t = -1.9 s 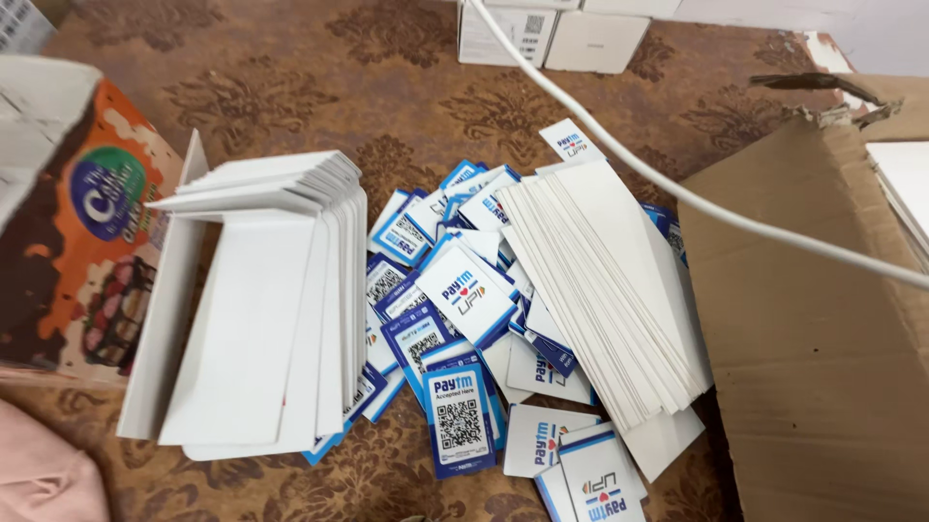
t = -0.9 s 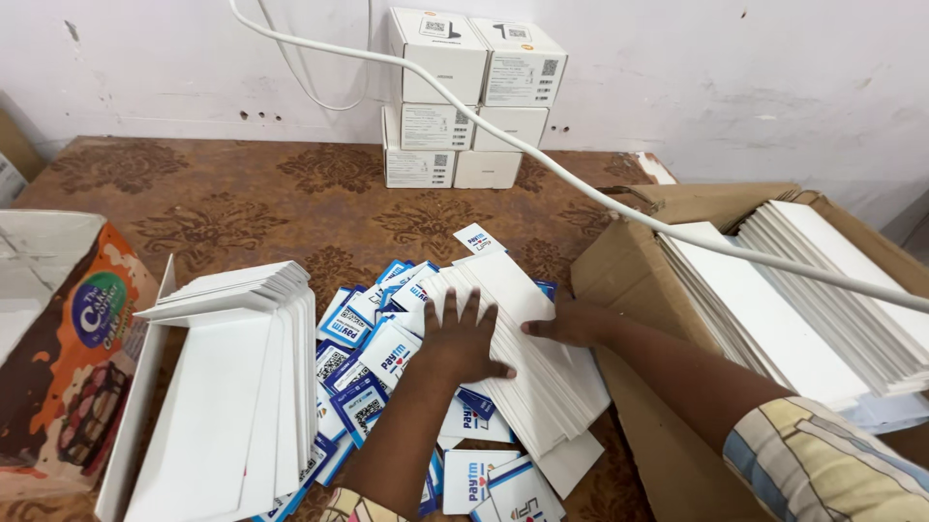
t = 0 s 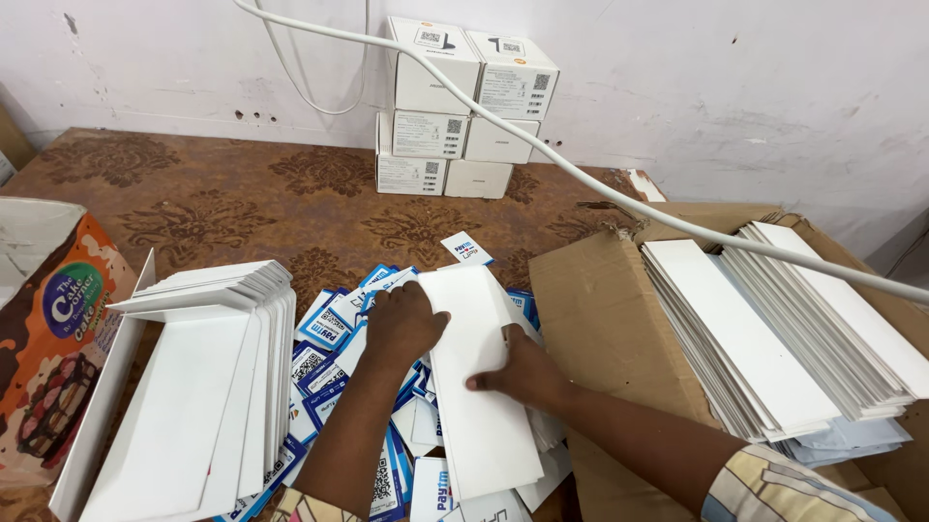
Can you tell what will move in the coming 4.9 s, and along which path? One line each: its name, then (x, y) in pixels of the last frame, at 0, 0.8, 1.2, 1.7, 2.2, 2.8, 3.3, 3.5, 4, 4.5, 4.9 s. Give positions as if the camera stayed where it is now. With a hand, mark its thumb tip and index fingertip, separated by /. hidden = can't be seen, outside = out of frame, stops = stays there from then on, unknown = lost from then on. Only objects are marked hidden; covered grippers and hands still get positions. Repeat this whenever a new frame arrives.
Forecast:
bunch of white envelopes: (476, 377) (506, 248) (466, 236) (862, 293) (860, 309) (866, 324) stops
bunch of white envelopes: hidden (547, 373) (547, 373) (547, 373) (547, 373) (547, 373) (547, 373) (547, 373) (512, 377) (474, 372) (493, 357)
left hand: (448, 319)/(411, 299) (498, 279)/(496, 259) (474, 256)/(470, 234) (566, 304)/(567, 271) (565, 304)/(567, 277) (567, 306)/(570, 280) (553, 345)/(532, 304) (502, 368)/(478, 325) (512, 433)/(488, 367) (507, 422)/(485, 365) (514, 418)/(490, 362)
right hand: (468, 386)/(507, 337) (511, 286)/(542, 241) (484, 344)/(537, 228) (819, 314)/(864, 275) (841, 333)/(862, 309) (890, 336)/outside (802, 314)/(864, 298) (622, 338)/(647, 298) (501, 365)/(522, 334) (479, 335)/(524, 313) (479, 334)/(520, 304)

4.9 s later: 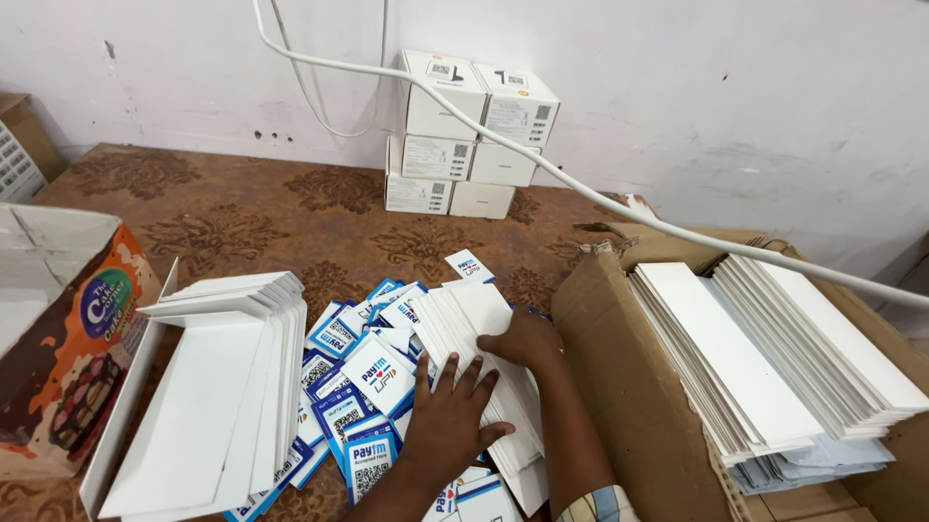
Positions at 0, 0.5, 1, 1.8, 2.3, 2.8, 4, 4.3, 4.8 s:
bunch of white envelopes: (493, 362) (534, 306) (490, 260) (499, 267) (748, 356) (732, 361) (714, 346) (731, 356) (731, 356)
bunch of white envelopes: hidden hidden hidden (513, 387) (513, 387) (513, 387) (513, 387) (513, 387) (498, 370)
left hand: (512, 426)/(490, 372) (523, 351)/(489, 285) (463, 295)/(469, 289) (459, 288)/(469, 269) (506, 323)/(513, 292) (493, 312)/(502, 284) (514, 368)/(495, 325) (526, 415)/(520, 366) (481, 421)/(483, 347)
right hand: (480, 346)/(521, 318) (500, 283)/(542, 258) (444, 299)/(525, 233) (561, 339)/(562, 236) (742, 400)/(781, 346) (705, 383)/(761, 339) (651, 297)/(701, 273) (546, 365)/(563, 299) (496, 410)/(530, 339)

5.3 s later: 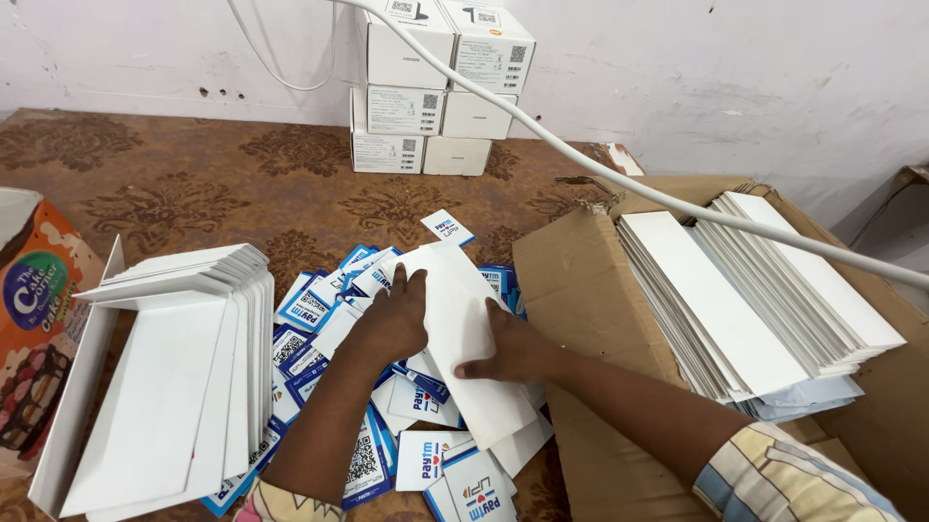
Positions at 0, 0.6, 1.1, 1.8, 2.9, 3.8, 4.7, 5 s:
bunch of white envelopes: (467, 341) (469, 355) (454, 364) (451, 358) (452, 260) (492, 318) (817, 275) (822, 274)
left hand: (417, 329)/(417, 269) (461, 326)/(433, 278) (453, 325)/(423, 276) (446, 312)/(431, 228) (451, 260)/(455, 259) (363, 236)/(387, 188) (448, 235)/(459, 219) (451, 234)/(462, 213)
right hand: (459, 373)/(496, 297) (465, 377)/(490, 308) (448, 357)/(488, 293) (465, 314)/(487, 263) (450, 315)/(508, 228) (559, 424)/(574, 281) (805, 308)/(840, 286) (828, 311)/(925, 314)

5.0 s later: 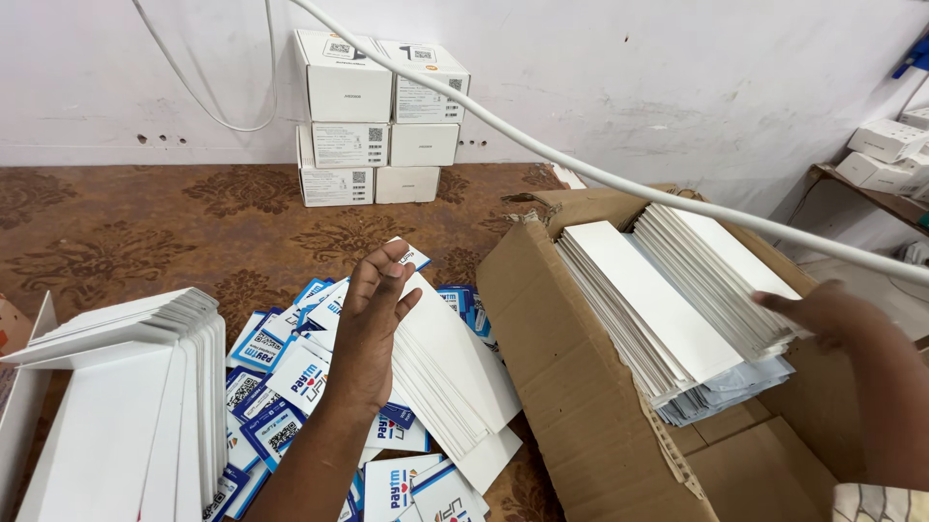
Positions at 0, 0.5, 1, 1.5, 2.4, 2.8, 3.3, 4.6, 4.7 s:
bunch of white envelopes: (737, 268) (692, 296) stops
bunch of white envelopes: (457, 355) (457, 355) (437, 363) (430, 367) (420, 368) (410, 296) (372, 286) (496, 259) (642, 273)
left hand: (394, 268)/(407, 246) (443, 341)/(421, 305) (413, 413)/(404, 350) (413, 412)/(400, 351) (400, 327)/(340, 270) (374, 278)/(292, 245) (343, 261)/(320, 242) (476, 322)/(464, 276) (478, 323)/(471, 280)
right hand: (756, 299)/(836, 293) (682, 292)/(730, 267) (450, 390)/(469, 334) (443, 405)/(474, 336) (435, 393)/(439, 364) (453, 326)/(441, 285) (437, 310)/(444, 277) (522, 328)/(563, 219) (613, 295)/(654, 219)

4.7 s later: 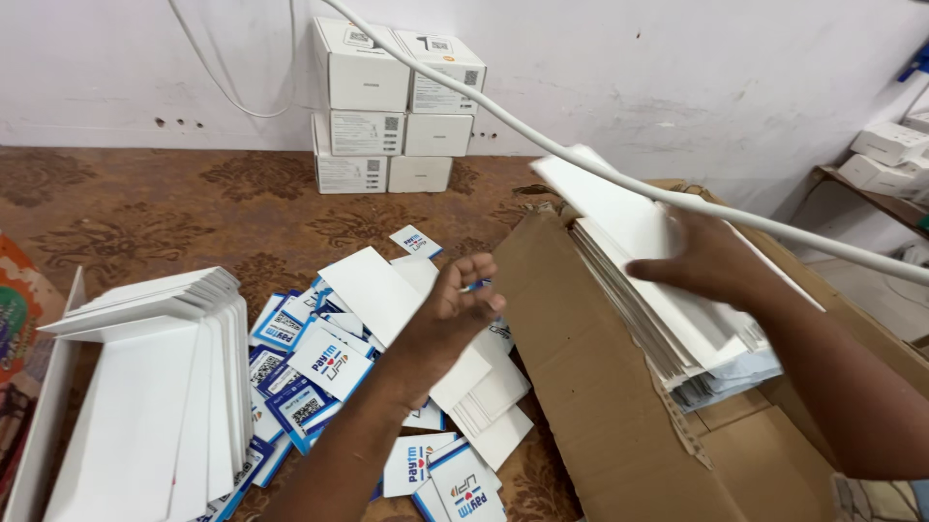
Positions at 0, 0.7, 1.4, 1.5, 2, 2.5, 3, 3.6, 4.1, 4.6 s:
bunch of white envelopes: (656, 258) (660, 292) stops
bunch of white envelopes: (404, 322) (404, 322) (404, 322) (404, 322) (404, 322) (404, 322) (410, 333) (452, 357) (443, 360) (434, 370)
left hand: (500, 298)/(489, 261) (485, 289)/(480, 265) (481, 293)/(477, 268) (481, 292)/(477, 267) (486, 293)/(481, 270) (485, 296)/(479, 271) (442, 373)/(419, 313) (444, 393)/(410, 322) (433, 352)/(385, 296) (421, 332)/(371, 284)
right hand: (626, 281)/(667, 208) (636, 315)/(680, 282) (627, 323)/(678, 273) (627, 326)/(674, 272) (634, 331)/(670, 266) (628, 324)/(666, 265) (497, 371)/(500, 292) (448, 385)/(485, 329) (445, 400)/(466, 325) (440, 416)/(451, 322)

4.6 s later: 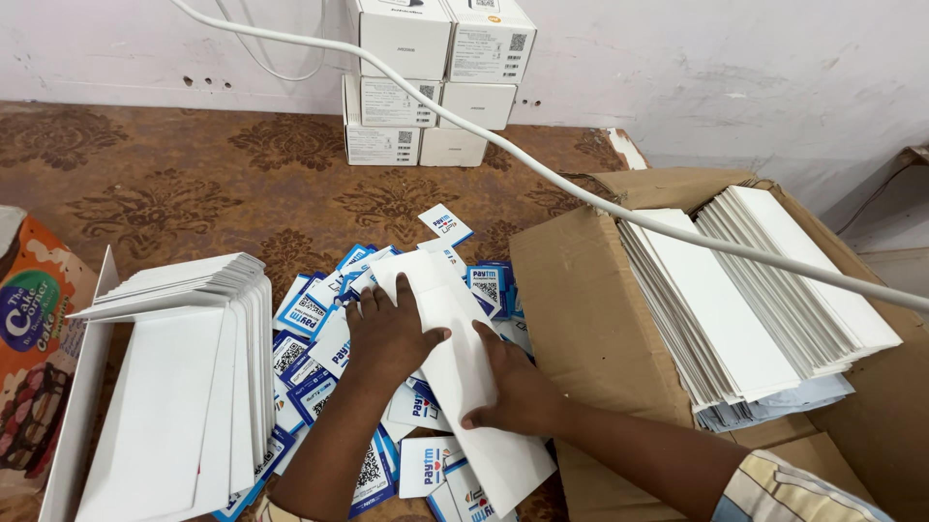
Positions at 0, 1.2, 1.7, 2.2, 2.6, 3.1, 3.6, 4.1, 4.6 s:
bunch of white envelopes: (462, 377) (456, 358) (507, 305) (454, 325) (443, 332) (582, 343) (736, 300) (703, 301) (702, 301)
left hand: (449, 333)/(398, 276) (459, 305)/(404, 232) (482, 309)/(481, 266) (461, 342)/(443, 236) (455, 379)/(421, 247) (454, 395)/(422, 255) (424, 340)/(431, 224) (427, 301)/(432, 224) (487, 299)/(461, 263)
right hand: (465, 429)/(483, 323) (467, 381)/(500, 291) (499, 327)/(495, 306) (504, 342)/(482, 297) (485, 450)/(499, 293) (601, 447)/(626, 285) (706, 321)/(762, 273) (661, 286)/(723, 264) (659, 281)/(727, 236)

